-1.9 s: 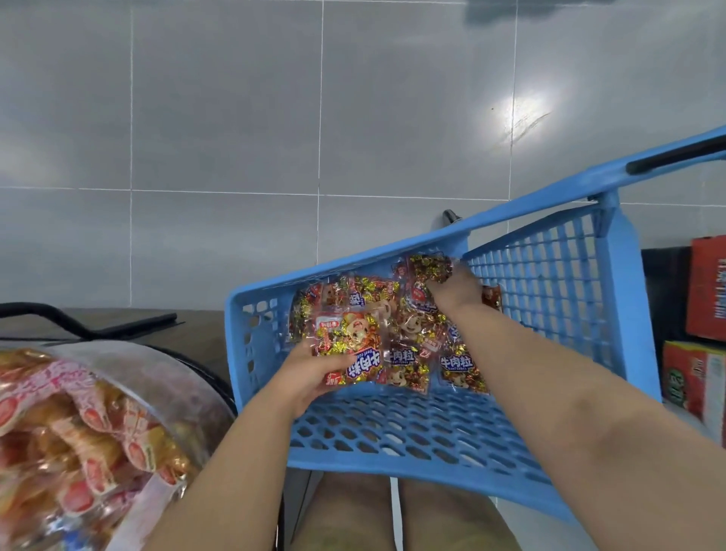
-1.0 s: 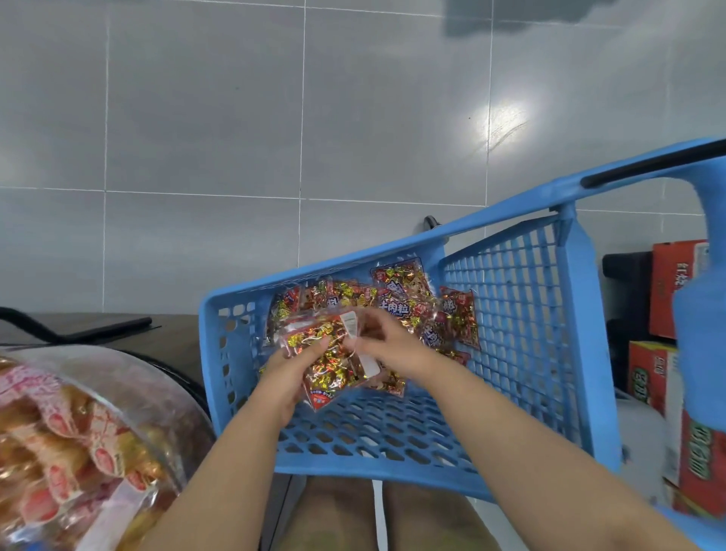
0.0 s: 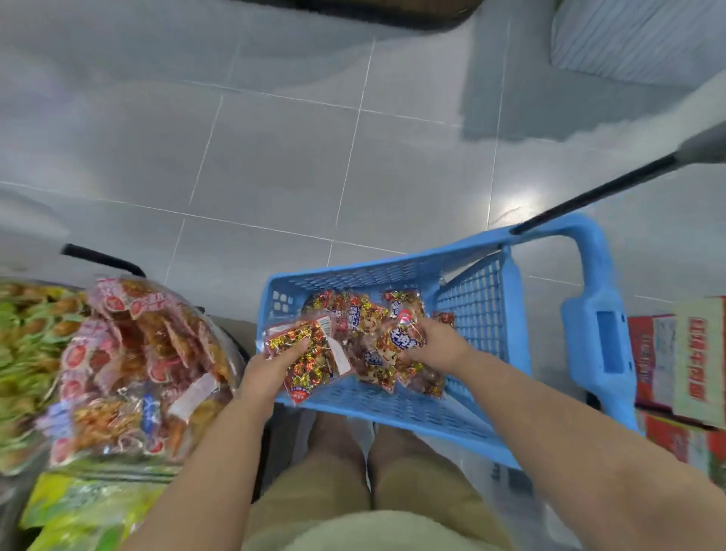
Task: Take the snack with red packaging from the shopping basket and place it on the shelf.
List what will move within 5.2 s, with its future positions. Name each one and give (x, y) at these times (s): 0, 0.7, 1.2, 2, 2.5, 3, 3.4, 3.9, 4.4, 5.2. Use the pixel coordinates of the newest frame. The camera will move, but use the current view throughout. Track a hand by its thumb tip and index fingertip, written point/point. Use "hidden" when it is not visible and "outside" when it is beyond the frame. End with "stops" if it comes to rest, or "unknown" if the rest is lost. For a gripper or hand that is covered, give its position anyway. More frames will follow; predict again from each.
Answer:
red beef snack packet: (310, 357) outside outside outside outside outside outside outside outside outside
red beef snack packet: (398, 339) outside outside outside outside outside hidden hidden hidden hidden
left hand: (310, 342)/(302, 339) outside outside outside outside outside outside outside outside outside
right hand: (396, 355)/(414, 319) (100, 517)/(84, 493) outside outside outside outside outside outside outside outside

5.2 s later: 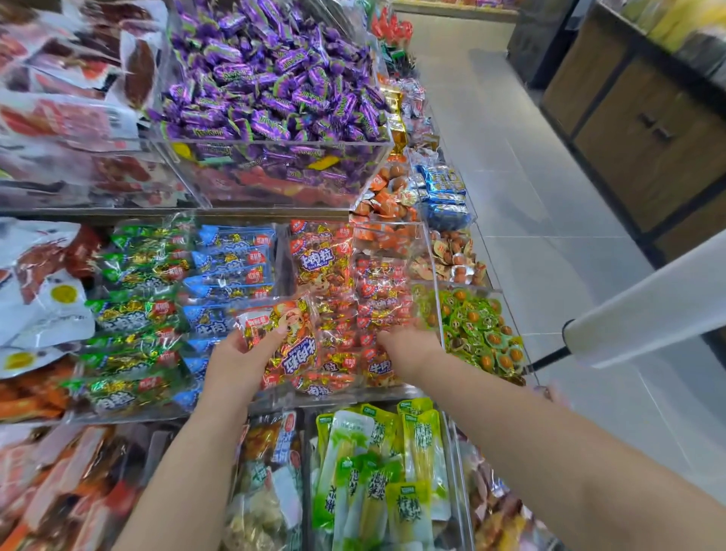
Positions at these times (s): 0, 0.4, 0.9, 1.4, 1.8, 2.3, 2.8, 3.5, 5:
red beef snack packet: (284, 341) (284, 340) (287, 341) (318, 293) (399, 297) (385, 351) (375, 343) (372, 347) hidden
left hand: (287, 319)/(262, 320) (286, 319)/(276, 322) (276, 316)/(272, 321) (306, 307)/(323, 291) (295, 330)/(271, 316) (281, 351)/(264, 335) (274, 364)/(260, 347) (275, 357)/(259, 347) outside
right hand: (400, 353)/(383, 336) (389, 353)/(367, 302) (378, 366)/(368, 300) (348, 320)/(349, 313) (405, 308)/(415, 287) (405, 368)/(391, 347) (385, 370)/(368, 312) (383, 374)/(383, 313) outside

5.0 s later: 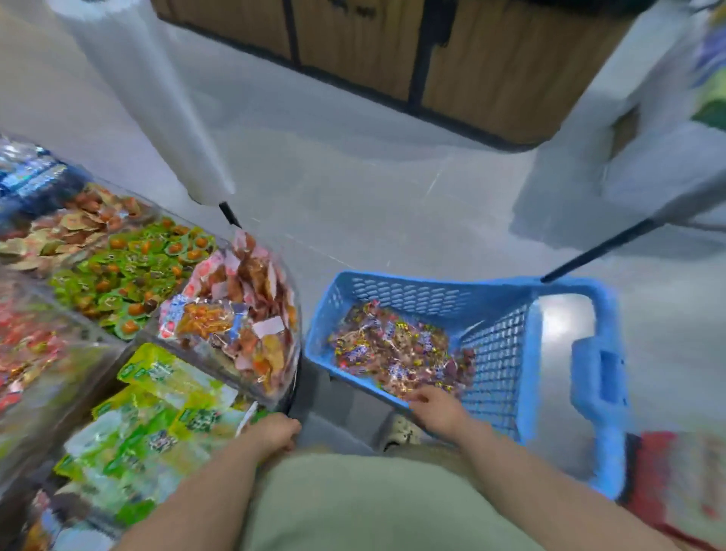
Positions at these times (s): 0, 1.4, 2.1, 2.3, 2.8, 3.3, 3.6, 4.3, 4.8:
red beef snack packet: hidden (438, 389) (407, 341) (393, 337) (373, 347) (375, 338) (381, 326) hidden hidden
red beef snack packet: (462, 366) (462, 366) (462, 366) (455, 361) (445, 369) (436, 340) (397, 348) (361, 357) (351, 335)
red beef snack packet: hidden (439, 350) (439, 350) (439, 350) (439, 350) (437, 360) (435, 365) (433, 376) (430, 330)
left hand: (291, 424)/(295, 437) (364, 356)/(365, 361) (404, 329)/(395, 330) (389, 329)/(381, 334) (371, 351)/(370, 342) (381, 322)/(368, 330) (396, 300)/(398, 319) (372, 339)/(365, 334) (362, 324)/(356, 316)
right hand: (409, 407)/(407, 414) (445, 394)/(447, 391) (424, 335)/(422, 335) (447, 348)/(462, 339) (448, 357)/(454, 356) (459, 327)/(451, 326) (422, 331)/(419, 327) (450, 378)/(448, 374) (447, 327)/(449, 333)

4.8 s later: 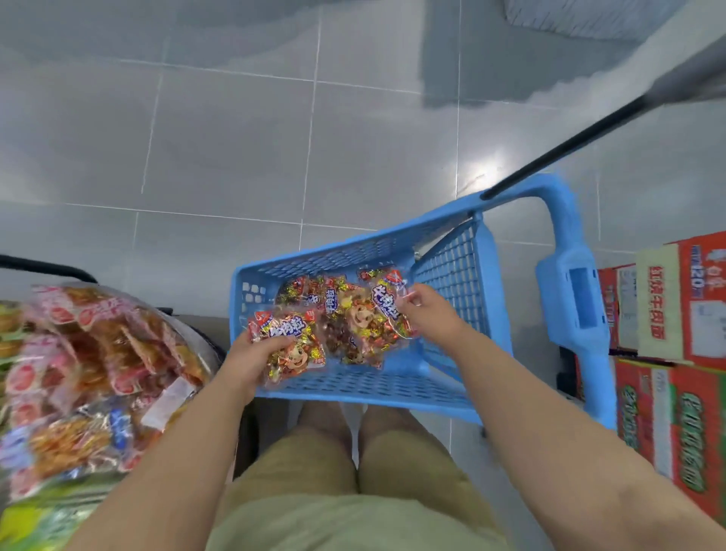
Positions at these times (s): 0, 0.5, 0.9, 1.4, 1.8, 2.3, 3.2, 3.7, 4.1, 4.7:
red beef snack packet: (289, 343) (164, 490) outside outside outside outside outside outside outside outside
red beef snack packet: (377, 312) (231, 411) outside outside outside outside outside stops
left hand: (295, 339)/(284, 327) (189, 453)/(149, 449) outside outside outside outside outside outside outside outside
right hand: (395, 299)/(400, 306) (233, 406)/(217, 394) outside outside outside outside outside outside outside outside

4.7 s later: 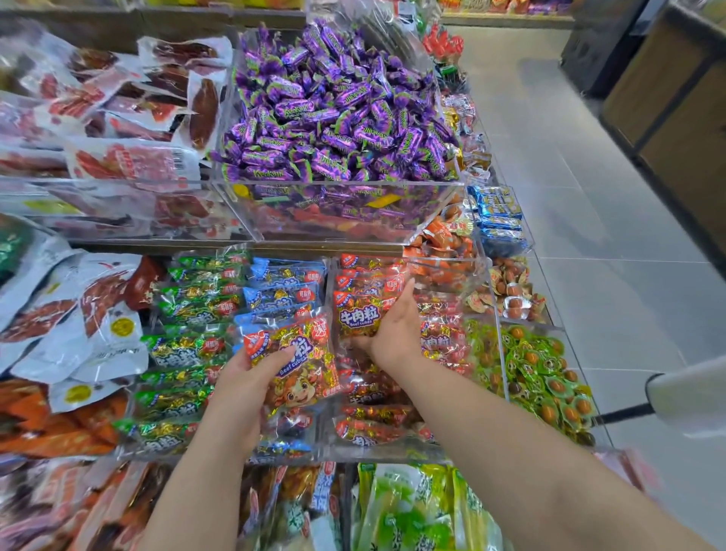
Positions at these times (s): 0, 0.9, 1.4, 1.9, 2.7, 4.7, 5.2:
red beef snack packet: (294, 362) (349, 367) (375, 344) (367, 340) (372, 342) hidden hidden
left hand: (293, 346)/(287, 338) (336, 338)/(336, 338) (334, 371)/(313, 371) (326, 378)/(310, 377) (330, 381)/(310, 375) outside unknown
right hand: (343, 335)/(412, 276) (375, 360)/(378, 352) (368, 356)/(411, 317) (348, 350)/(411, 288) (350, 358)/(419, 300) outside outside

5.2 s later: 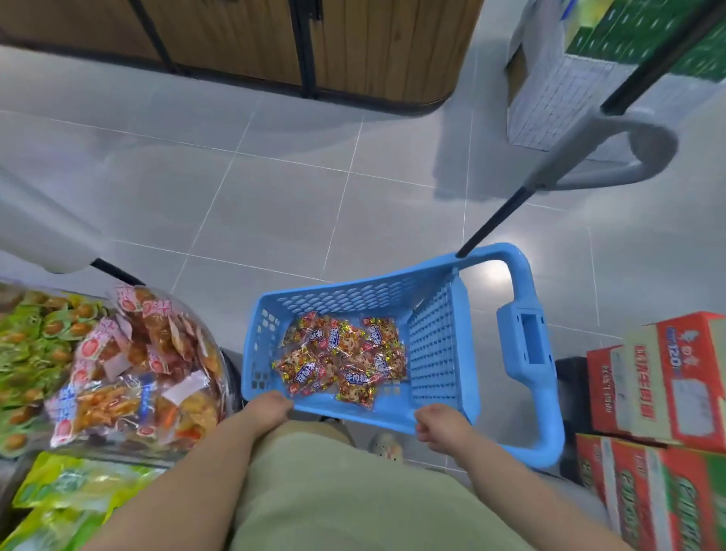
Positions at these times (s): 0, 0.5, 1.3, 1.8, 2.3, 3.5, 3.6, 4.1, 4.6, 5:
red beef snack packet: (298, 333) (298, 333) (302, 331) (309, 351) (300, 364) hidden hidden hidden hidden hidden
red beef snack packet: hidden (342, 331) (342, 331) (342, 331) (344, 340) (302, 359) (297, 360) (291, 365) (238, 383) (5, 536)
red beef snack packet: hidden hidden hidden (309, 313) (309, 313) (309, 313) (312, 322) (325, 331) (319, 319) (89, 406)
right hand: (425, 421)/(423, 423) (385, 364)/(384, 367) (312, 335)/(309, 339) (329, 340)/(332, 336) (340, 331)/(360, 345) (321, 327)/(323, 335) (327, 323)/(332, 326) (328, 333)/(336, 334) (337, 316)/(324, 317) (122, 413)/(107, 391)

